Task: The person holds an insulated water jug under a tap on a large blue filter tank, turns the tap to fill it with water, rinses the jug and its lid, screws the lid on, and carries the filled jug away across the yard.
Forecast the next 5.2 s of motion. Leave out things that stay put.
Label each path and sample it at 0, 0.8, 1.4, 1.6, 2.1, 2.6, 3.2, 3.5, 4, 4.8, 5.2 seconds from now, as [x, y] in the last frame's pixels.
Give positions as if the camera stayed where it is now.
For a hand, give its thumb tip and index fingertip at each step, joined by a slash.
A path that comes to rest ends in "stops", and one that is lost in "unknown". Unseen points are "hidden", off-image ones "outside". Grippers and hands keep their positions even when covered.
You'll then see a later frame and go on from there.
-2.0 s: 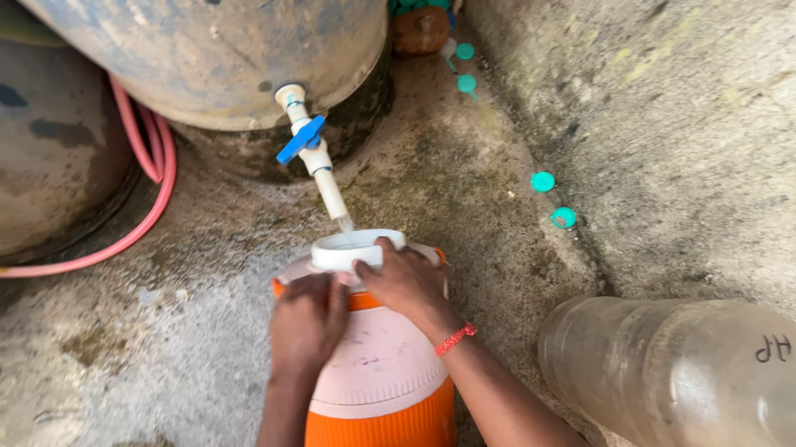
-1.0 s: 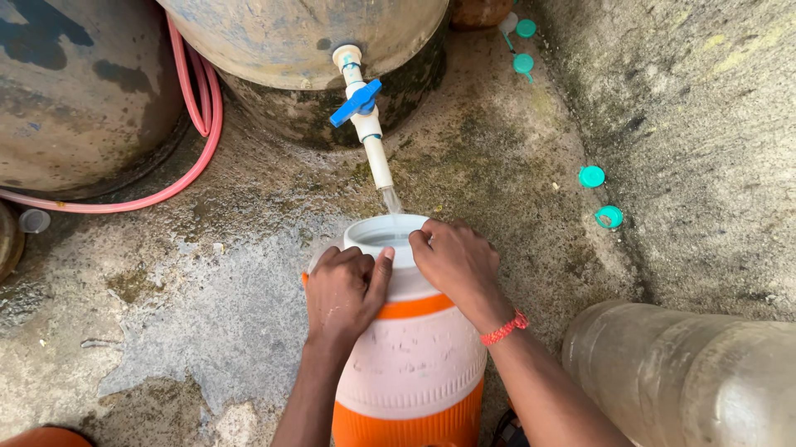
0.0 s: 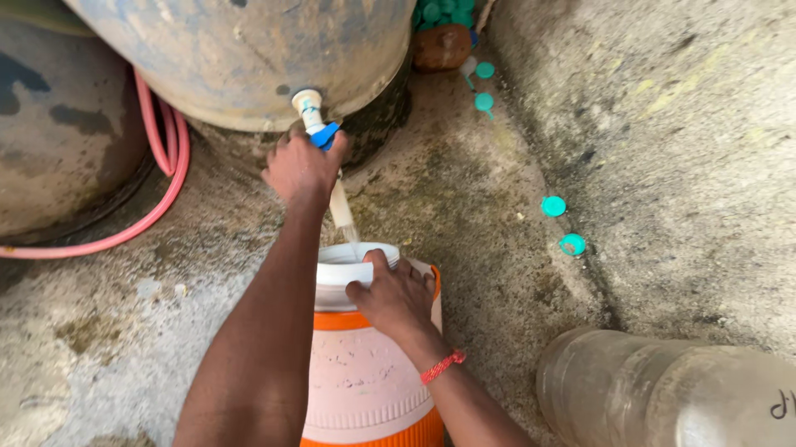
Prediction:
orange and white insulated water jug: [363, 358] [348, 344] [341, 403] [351, 426] [363, 418] [337, 367] [346, 321] [322, 350] [344, 332] [335, 312] [355, 388]
left hand: [342, 140]/[306, 144] [339, 141]/[327, 135] [278, 316]/[243, 325] [290, 352]/[257, 354] [314, 398]/[270, 372] [286, 391]/[237, 353] [305, 336]/[264, 295] [296, 395]/[240, 367] [320, 374]/[267, 336] [309, 348]/[262, 311] [338, 440]/[283, 405]
right hand: [354, 287]/[372, 260] [344, 294]/[362, 265] [317, 357]/[329, 318] [334, 366]/[338, 342] [383, 382]/[394, 353] [380, 337]/[416, 268] [381, 288]/[394, 247] [371, 309]/[363, 262] [396, 303]/[395, 256] [379, 280]/[387, 234] [401, 363]/[419, 304]

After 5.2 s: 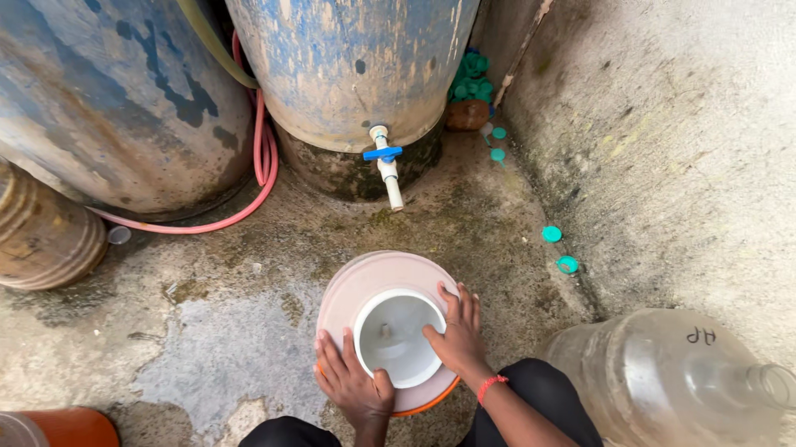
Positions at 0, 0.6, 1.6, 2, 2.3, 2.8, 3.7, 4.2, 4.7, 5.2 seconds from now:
orange and white insulated water jug: [392, 333] [386, 304] [392, 331] [380, 279] [390, 321] [385, 289] [424, 277] [318, 289] [340, 301] [366, 297]
left hand: [378, 363]/[343, 328] [365, 330]/[335, 295] [376, 359]/[343, 323] [361, 293]/[333, 265] [374, 353]/[342, 317] [359, 291]/[328, 268] [408, 278]/[390, 238] [308, 322]/[259, 314] [318, 329]/[282, 314] [336, 320]/[280, 308]
right hand: [425, 327]/[442, 282] [415, 293]/[431, 256] [431, 321]/[443, 279] [414, 259]/[425, 231] [429, 314]/[441, 273] [411, 270]/[426, 242] [472, 245]/[473, 247] [344, 282]/[352, 258] [375, 277]/[411, 243] [400, 301]/[432, 271]

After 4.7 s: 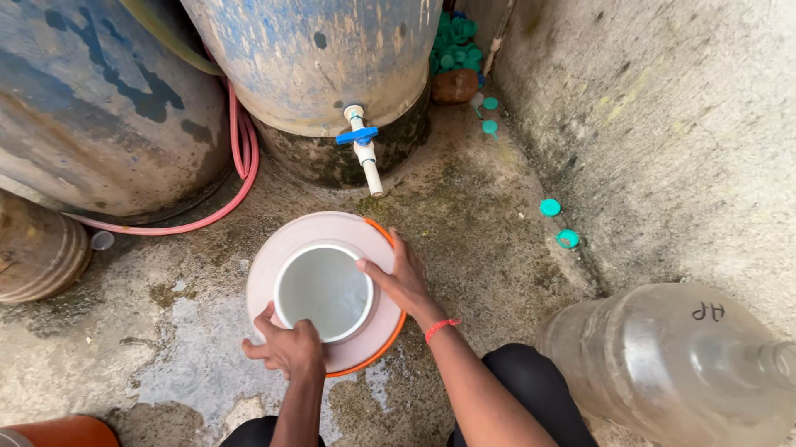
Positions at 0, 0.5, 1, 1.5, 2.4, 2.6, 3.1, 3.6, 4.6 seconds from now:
orange and white insulated water jug: [326, 293] [353, 287] [321, 299] [371, 290] [352, 275] [390, 278] [257, 310] [371, 275] [290, 297]
left hand: [305, 324]/[267, 311] [325, 313]/[267, 304] [293, 313]/[239, 317] [393, 288]/[359, 247] [324, 285]/[306, 242] [395, 277]/[395, 226] [225, 342]/[182, 301] [358, 279]/[353, 232] [253, 319]/[223, 277]
right hand: [359, 266]/[397, 227] [386, 291]/[421, 256] [357, 286]/[403, 251] [430, 259]/[456, 245] [387, 246]/[388, 229] [461, 254]/[461, 248] [248, 274]/[245, 254] [426, 249]/[429, 236] [296, 259]/[296, 244]

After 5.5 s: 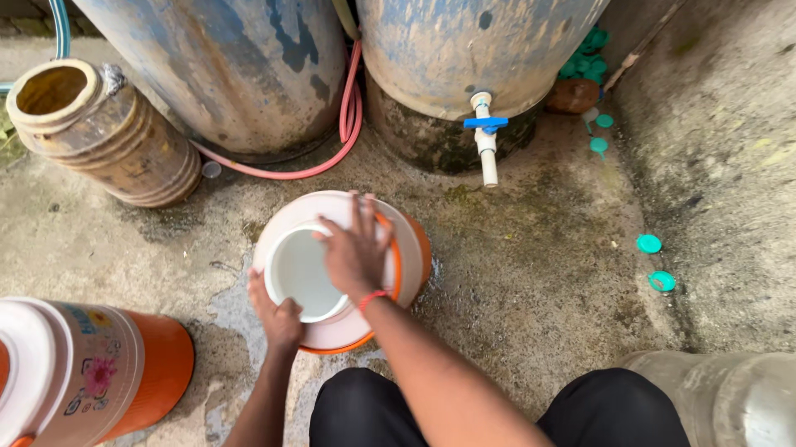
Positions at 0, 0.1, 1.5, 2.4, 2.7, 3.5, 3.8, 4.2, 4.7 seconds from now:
orange and white insulated water jug: [338, 271] [332, 275] [381, 253] [340, 265] [375, 261] [429, 250] [428, 296] [428, 239] [419, 298]
left hand: [296, 295]/[265, 254] [290, 304]/[257, 265] [355, 251]/[314, 228] [296, 277]/[260, 259] [352, 282]/[315, 236] [401, 260]/[376, 217] [393, 320]/[382, 267] [402, 227]/[389, 195] [381, 325]/[369, 283]
right hand: [326, 239]/[324, 220] [312, 243]/[310, 224] [386, 218]/[397, 203] [312, 243]/[330, 209] [388, 252]/[401, 218] [456, 246]/[470, 213] [452, 322]/[480, 281] [461, 232]/[482, 207] [452, 333]/[471, 294]

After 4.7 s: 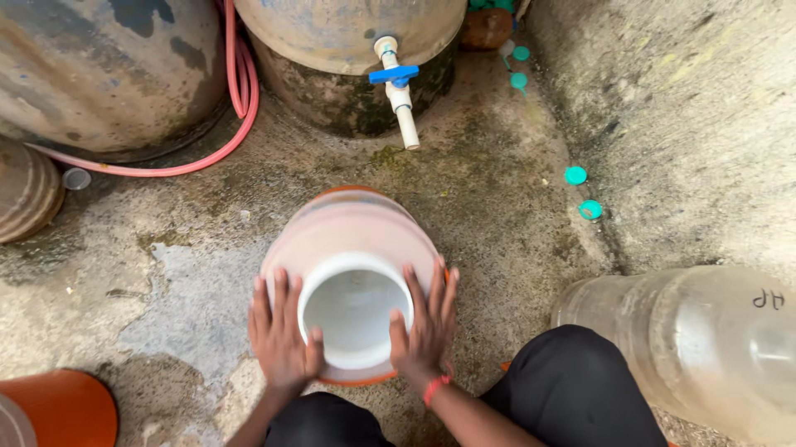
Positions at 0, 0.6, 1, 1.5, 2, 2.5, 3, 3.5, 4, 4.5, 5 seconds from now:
orange and white insulated water jug: [353, 286] [344, 248] [349, 291] [341, 204] [357, 254] [413, 251] [327, 242] [353, 256] [340, 254] [269, 272] [275, 268]
left hand: [316, 325]/[293, 281] [304, 261]/[284, 220] [312, 333]/[290, 286] [299, 195]/[282, 153] [339, 282]/[304, 228] [451, 281]/[417, 225] [320, 259]/[264, 225] [249, 283]/[249, 298] [267, 281]/[292, 294] [129, 282]/[156, 287] [236, 219]/[161, 174]
right hand: [396, 314]/[409, 268] [384, 254]/[396, 209] [391, 329]/[406, 278] [369, 190]/[390, 154] [398, 268]/[408, 213] [475, 252]/[494, 219] [331, 278]/[339, 275] [374, 304]/[387, 300] [382, 280]/[377, 278] [378, 234]/[375, 245] [392, 262]/[381, 267]

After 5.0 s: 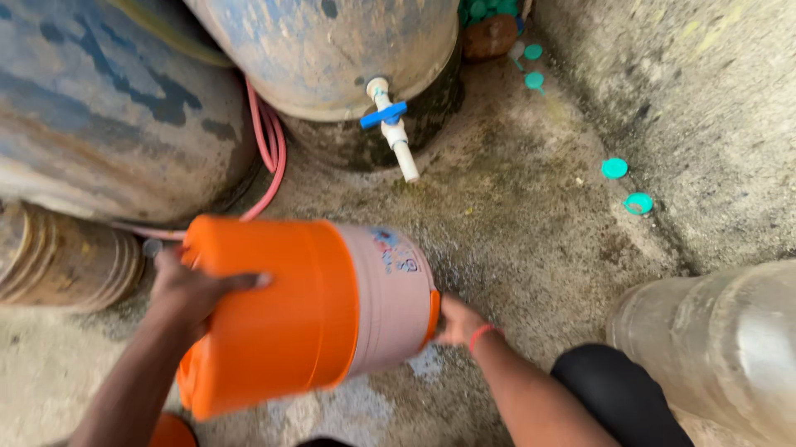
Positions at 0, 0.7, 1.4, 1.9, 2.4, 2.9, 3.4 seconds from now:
orange and white insulated water jug: [308, 310] [329, 252] [305, 255] [345, 278] [352, 271] [356, 271] [294, 305]
left hand: [262, 274]/[201, 243] [369, 303]/[357, 247] [344, 305]/[323, 239] [367, 328]/[364, 286] [392, 327]/[350, 249] [402, 332]/[371, 276] [252, 311]/[177, 305]
right hand: [423, 288]/[415, 293] [389, 201]/[414, 166] [393, 197]/[412, 145] [338, 273]/[331, 208] [349, 278]/[347, 211] [370, 226]/[383, 173] [396, 250]/[382, 272]

